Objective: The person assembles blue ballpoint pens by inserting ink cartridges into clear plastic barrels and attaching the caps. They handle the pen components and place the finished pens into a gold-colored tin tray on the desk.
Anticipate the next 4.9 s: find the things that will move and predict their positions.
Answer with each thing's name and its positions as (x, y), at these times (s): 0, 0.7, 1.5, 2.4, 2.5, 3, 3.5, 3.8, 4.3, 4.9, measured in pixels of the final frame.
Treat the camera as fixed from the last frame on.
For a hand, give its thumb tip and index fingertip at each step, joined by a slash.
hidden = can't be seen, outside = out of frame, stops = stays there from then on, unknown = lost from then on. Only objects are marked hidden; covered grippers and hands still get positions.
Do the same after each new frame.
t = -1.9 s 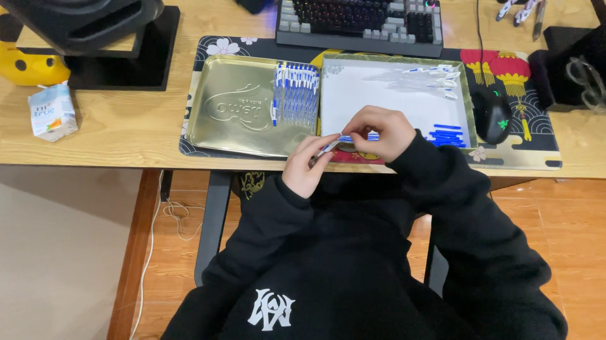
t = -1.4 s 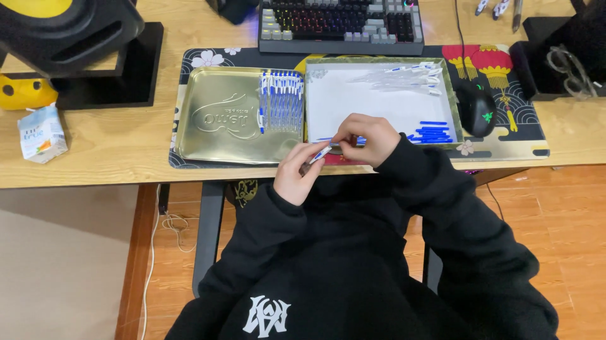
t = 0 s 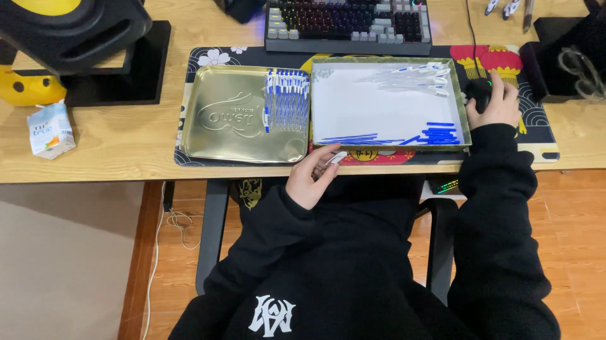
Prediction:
clear pen barrel with white clip: (333, 160) (331, 163) (330, 165) (335, 167) (337, 168) (335, 168) (335, 167) (337, 159) (312, 154) (308, 167)
black computer mouse: (480, 95) (476, 108) (491, 94) (487, 95) (482, 98) (476, 109) (481, 106) (482, 109) (484, 114) (484, 114)
left hand: (335, 165)/(338, 145) (335, 165)/(340, 154) (338, 166)/(339, 159) (342, 168)/(340, 158) (343, 169)/(341, 160) (342, 169)/(340, 162) (341, 169)/(341, 160) (334, 163)/(338, 157) (285, 142)/(291, 134) (301, 146)/(302, 139)
right hand: (472, 100)/(489, 78) (469, 113)/(478, 95) (484, 90)/(491, 81) (477, 93)/(493, 80) (470, 102)/(492, 81) (469, 111)/(480, 96) (478, 106)/(493, 88) (451, 97)/(451, 97) (380, 134)/(380, 127) (388, 129)/(389, 127)

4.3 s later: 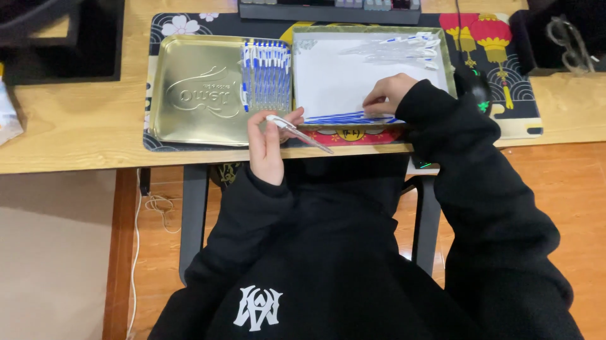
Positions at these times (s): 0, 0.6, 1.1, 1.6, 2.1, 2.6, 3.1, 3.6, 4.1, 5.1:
clear pen barrel with white clip: (298, 134) (294, 148) (311, 148) (311, 146) (319, 147) (317, 149) (322, 153) (327, 155) (321, 155) (330, 162)
blue ink cartridge: hidden (352, 102) (353, 128) (354, 125) (363, 126) (351, 134) hidden hidden hidden hidden
blue pen cap: hidden hidden hidden hidden hidden hidden hidden hidden (418, 107) (366, 149)
left hand: (268, 122)/(274, 113) (285, 126)/(287, 118) (326, 146)/(329, 133) (323, 145)/(328, 133) (327, 147)/(333, 135) (329, 149)/(333, 137) (333, 154)/(336, 142) (337, 156)/(340, 146) (333, 156)/(335, 144) (344, 160)/(345, 152)
right hand: (368, 110)/(368, 103) (377, 105)/(378, 102) (387, 110)/(383, 106) (391, 109)/(385, 106) (396, 109)/(393, 106) (381, 121)/(376, 117) (417, 85)/(419, 82) (427, 105)/(434, 97) (413, 114)/(412, 97) (365, 147)/(367, 132)

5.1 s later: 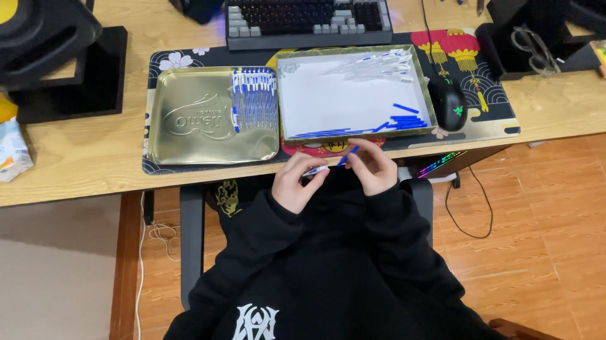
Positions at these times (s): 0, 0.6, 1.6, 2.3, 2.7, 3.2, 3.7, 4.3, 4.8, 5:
clear pen barrel with white clip: (314, 171) (318, 174) (312, 175) (312, 170) (296, 160) (298, 167) (301, 174) (297, 175) (308, 162) (316, 154)
black computer mouse: (448, 102) (448, 102) (448, 102) (448, 102) (448, 102) (436, 79) (437, 79) (440, 81) (435, 76) (434, 75)
blue pen cap: (347, 157) (347, 172) (335, 167) hidden hidden hidden hidden hidden hidden hidden
left hand: (327, 169)/(328, 161) (330, 174)/(330, 167) (328, 171)/(327, 162) (328, 168)/(325, 162) (306, 157)/(302, 159) (300, 156)/(312, 169) (299, 159)/(309, 172) (311, 161)/(307, 169) (314, 160)/(324, 147) (311, 161)/(319, 145)
right hand: (347, 156)/(347, 142) (336, 170)/(335, 165) (343, 164)/(343, 159) (334, 183)/(322, 159) (469, 85)/(478, 72) (437, 74)/(447, 64) (435, 87)/(446, 62) (437, 90)/(451, 67) (429, 82)/(438, 63) (429, 82)/(438, 63)

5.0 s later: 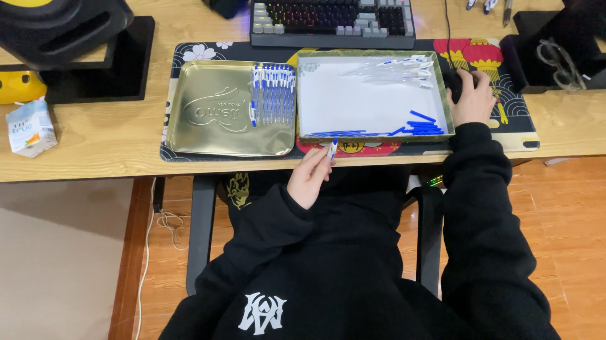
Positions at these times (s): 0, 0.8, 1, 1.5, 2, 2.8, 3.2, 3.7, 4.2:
clear pen barrel with white clip: (331, 154) (336, 165) (334, 166) (332, 158) (333, 159) (334, 159) (273, 144) (216, 120) (235, 90)
left hand: (326, 160)/(335, 146) (340, 172)/(338, 160) (340, 171)/(334, 162) (332, 162)/(335, 159) (337, 165)/(334, 157) (336, 167)/(336, 156) (272, 136)/(262, 112) (222, 112)/(207, 96) (229, 95)/(231, 85)

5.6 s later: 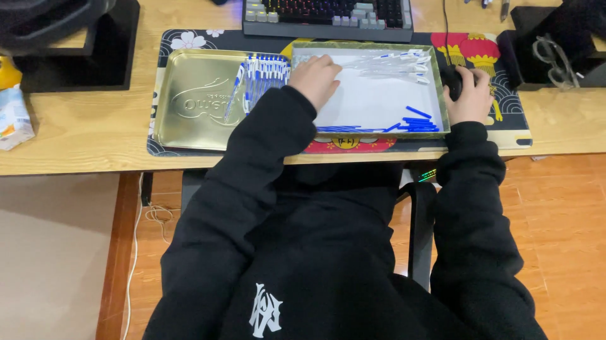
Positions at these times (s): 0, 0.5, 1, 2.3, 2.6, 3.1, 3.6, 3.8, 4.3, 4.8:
black computer mouse: (453, 82) (451, 82) (451, 84) (465, 91) (467, 87) (472, 104) stops
clear pen barrel with white clip: hidden hidden (360, 51) (325, 153) (322, 152) (331, 159) (327, 159) (327, 157) (305, 150) (318, 161)
left hand: (333, 79)/(334, 72) (343, 76)/(346, 64) (350, 84)/(350, 72) (326, 163)/(328, 153) (324, 160)/(327, 155) (330, 167)/(332, 163) (328, 166)/(330, 164) (326, 166)/(329, 162) (312, 152)/(314, 138) (328, 162)/(330, 151)
right hand: (445, 87)/(456, 71) (445, 89)/(456, 71) (447, 89)/(458, 72) (460, 96)/(474, 82) (464, 88)/(476, 79) (327, 82)/(324, 74) (311, 74)/(313, 68) (309, 69)/(310, 58) (330, 117)/(323, 104) (336, 155)/(329, 152)

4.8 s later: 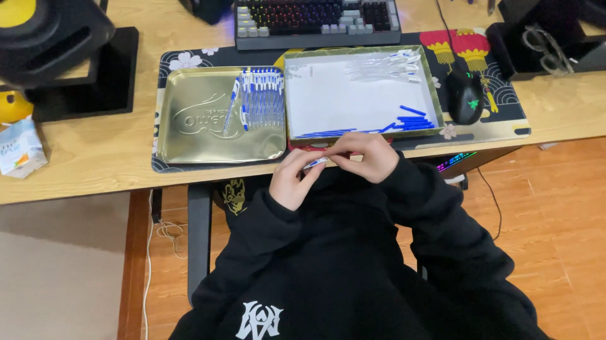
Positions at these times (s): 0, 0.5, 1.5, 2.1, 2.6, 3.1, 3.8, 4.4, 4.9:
clear pen barrel with white clip: (314, 163) (315, 166) (312, 161) (309, 166) (301, 164) (310, 164) (310, 166) stops
blue ink cartridge: hidden hidden (329, 121) (334, 159) (341, 146) (336, 155) hidden hidden hidden
blue pen cap: (413, 110) (413, 110) (413, 110) (413, 110) (413, 110) (413, 110) (410, 112) (334, 163) (331, 166)
right hand: (331, 157)/(325, 154) (327, 158)/(323, 156) (321, 120)/(323, 118) (333, 156)/(327, 155) (352, 141)/(346, 138) (340, 157)/(334, 143) (415, 114)/(420, 114) (343, 162)/(334, 157) (341, 163)/(334, 160)

